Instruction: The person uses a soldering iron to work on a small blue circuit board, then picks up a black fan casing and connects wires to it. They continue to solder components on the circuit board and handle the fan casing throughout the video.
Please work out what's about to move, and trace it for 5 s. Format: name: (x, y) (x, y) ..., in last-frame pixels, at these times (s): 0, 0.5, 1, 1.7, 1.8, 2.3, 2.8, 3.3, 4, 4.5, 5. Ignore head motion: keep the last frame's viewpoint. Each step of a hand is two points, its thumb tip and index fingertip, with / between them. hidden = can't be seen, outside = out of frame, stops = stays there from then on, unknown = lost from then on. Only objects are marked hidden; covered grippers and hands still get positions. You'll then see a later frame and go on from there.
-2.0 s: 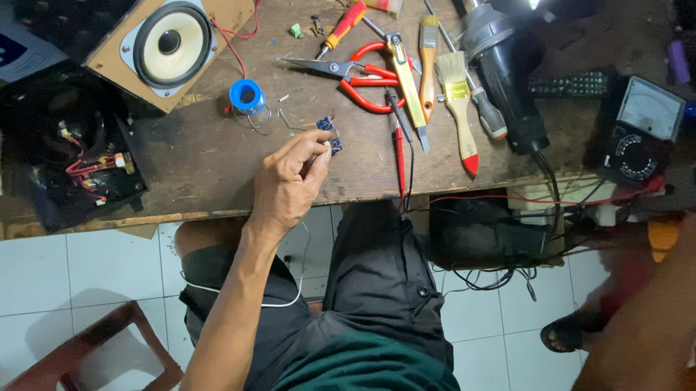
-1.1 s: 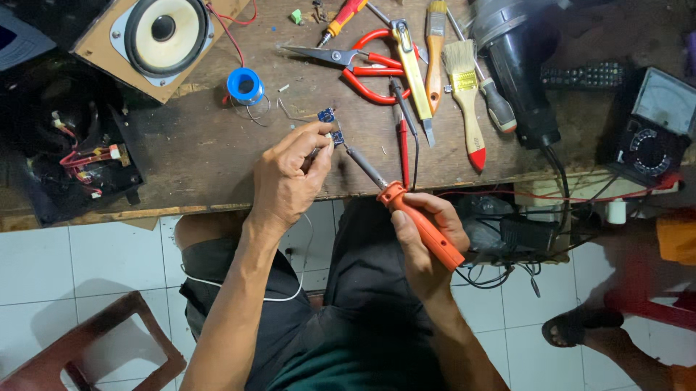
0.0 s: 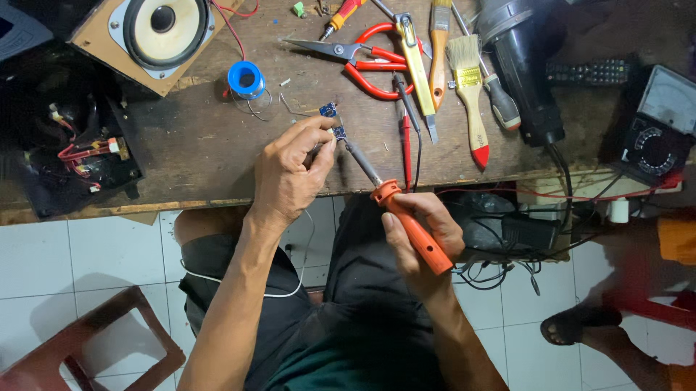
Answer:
orange-handled soldering iron: (396, 205) (389, 207) (386, 209) (390, 206) (391, 205) (395, 203) (419, 207) (399, 207) (394, 205) (411, 204) (416, 198)
left hand: (333, 141)/(335, 143) (333, 140)/(335, 143) (333, 140)/(336, 142) (333, 139)/(335, 141) (334, 140)/(336, 142) (334, 140)/(337, 141) (334, 138)/(334, 139) (334, 139)/(335, 142) (335, 136)/(337, 140) (336, 138)/(331, 134) (303, 179)/(271, 147)
right hand: (389, 214)/(398, 198) (379, 220)/(389, 200) (378, 222)/(380, 203) (381, 218)/(387, 200) (384, 217)/(392, 198) (391, 210)/(404, 195) (401, 221)/(422, 205) (395, 215)/(406, 199) (389, 215)/(402, 198) (404, 217)/(421, 199) (405, 216)/(426, 193)

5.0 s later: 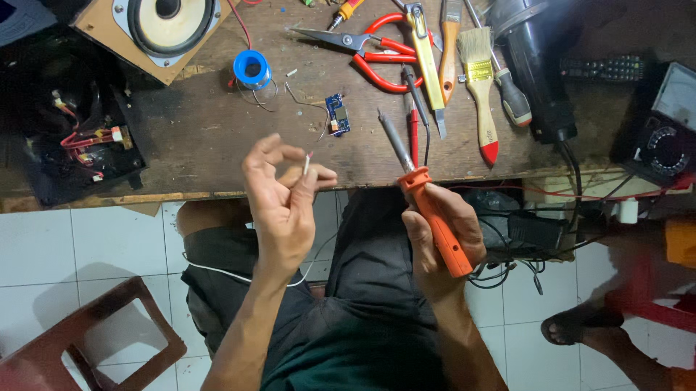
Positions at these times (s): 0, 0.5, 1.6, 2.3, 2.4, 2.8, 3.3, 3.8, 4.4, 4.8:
orange-handled soldering iron: (422, 193) (396, 175) (422, 186) (418, 198) (420, 195) (433, 173) (426, 174) stops
white USB cable: (294, 285) (258, 283) (293, 283) stops
left hand: (308, 171)/(276, 138) (355, 201)/(330, 167) (342, 139)/(339, 147) stops
right hand: (411, 211)/(433, 189) (369, 195)/(385, 170) (404, 208)/(419, 185) (414, 213)/(425, 186) (418, 208)/(426, 184) (436, 174)/(435, 156) (431, 174)/(429, 158) (426, 176)/(425, 159) (437, 180)/(436, 161) (432, 182)/(431, 164)

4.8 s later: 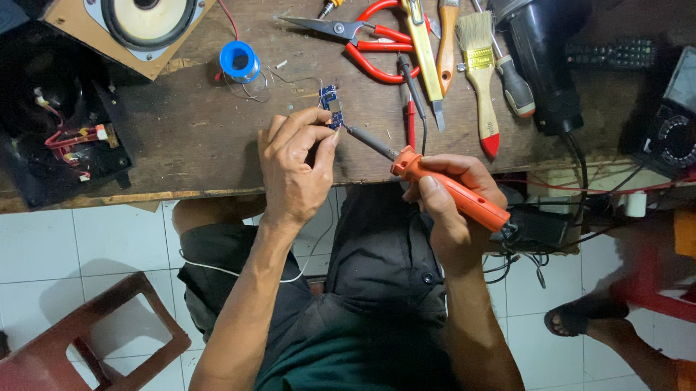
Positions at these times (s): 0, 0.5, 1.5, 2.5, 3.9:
orange-handled soldering iron: (422, 174) (418, 171) (439, 173) (435, 152) (368, 112)
small blue circuit board: (332, 106) (331, 106) (331, 106) (338, 114) (348, 135)
left hand: (336, 130)/(334, 141) (335, 131)/(335, 141) (335, 129)/(335, 141) (330, 133)/(330, 140) (326, 151)/(328, 154)
right hand: (428, 178)/(428, 158) (421, 171)/(421, 153) (442, 179)/(446, 158) (426, 173)/(444, 141) (350, 144)/(363, 111)

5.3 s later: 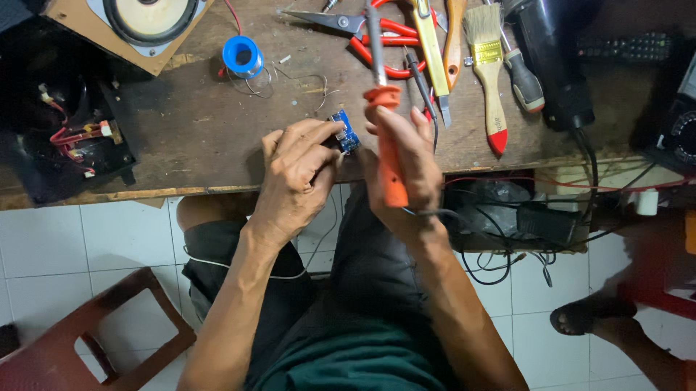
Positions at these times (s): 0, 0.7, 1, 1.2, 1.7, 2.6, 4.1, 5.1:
orange-handled soldering iron: (385, 111) (425, 217) (416, 213) (415, 213) (412, 216) (415, 215) (542, 213) outside
white USB cable: (287, 277) (289, 278) (289, 278) (289, 278) (289, 278) (288, 279) (291, 278) (302, 283)
right hand: (365, 146)/(382, 110) (422, 227)/(434, 209) (410, 221)/(420, 203) (410, 220)/(419, 203) (409, 221)/(416, 207) (413, 221)/(424, 204) (538, 232)/(562, 212) outside

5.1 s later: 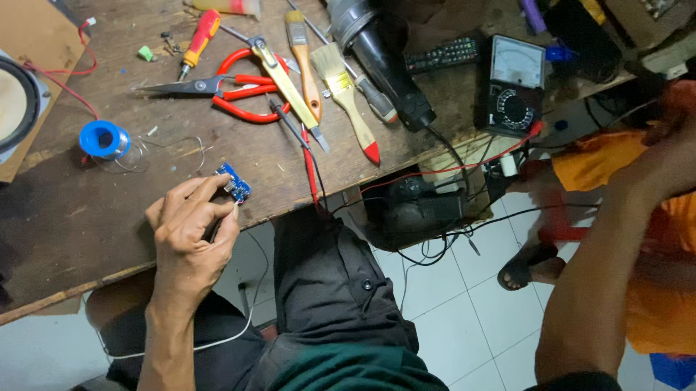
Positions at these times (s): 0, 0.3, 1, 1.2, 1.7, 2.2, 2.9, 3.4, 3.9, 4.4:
orange-handled soldering iron: (681, 100) (677, 99) (629, 95) stops
small blue circuit board: (233, 184) (234, 182) (234, 184) (231, 184) (229, 184) (228, 184) (168, 190) (102, 200) (80, 183) (109, 172)
white USB cable: (223, 342) (227, 341) (228, 340) (220, 342) (209, 347) (203, 373) (284, 264) (365, 259) (317, 253) (325, 238)
left hand: (232, 208)/(233, 214) (233, 207)/(236, 214) (232, 208)/(233, 214) (234, 207)/(234, 210) (228, 211)/(229, 218) (227, 206)/(230, 212) (143, 196)/(141, 197) (91, 204)/(88, 219) (72, 204)/(62, 197) (98, 199)/(89, 197)
right hand: (690, 111)/(674, 126) (687, 96)/(672, 111) (581, 118)/(595, 109) (520, 157)/(527, 147) (273, 314)/(265, 298) (233, 373)/(226, 363) (430, 308)/(430, 305) (632, 260)/(625, 255) (599, 274)/(606, 252) (528, 205)/(528, 200)

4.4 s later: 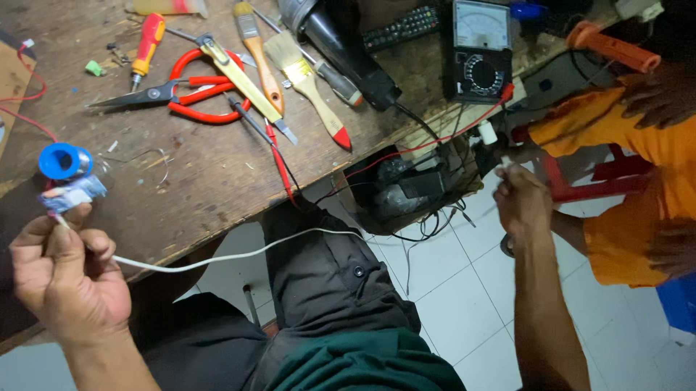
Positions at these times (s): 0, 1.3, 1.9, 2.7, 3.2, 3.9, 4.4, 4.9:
small blue circuit board: (72, 194) (95, 205) (113, 202) (102, 206) (93, 222) (119, 281) (175, 106) (174, 107)
white USB cable: (304, 231) (308, 230) (301, 233) (289, 238) (268, 253) (205, 291) (200, 152) (192, 145)
left hand: (64, 223)/(56, 222) (104, 213)/(89, 220) (115, 219)/(96, 198) (103, 224)/(96, 206) (93, 246)/(85, 223) (135, 304)/(116, 272) (170, 326)/(143, 307) (111, 354)/(83, 341)
right hand: (510, 171)/(510, 166) (498, 152)/(498, 149) (495, 146)/(491, 142) (486, 166)/(483, 160) (382, 243)/(382, 232) (244, 286)/(235, 282) (214, 167)/(214, 158) (213, 173)/(208, 159)

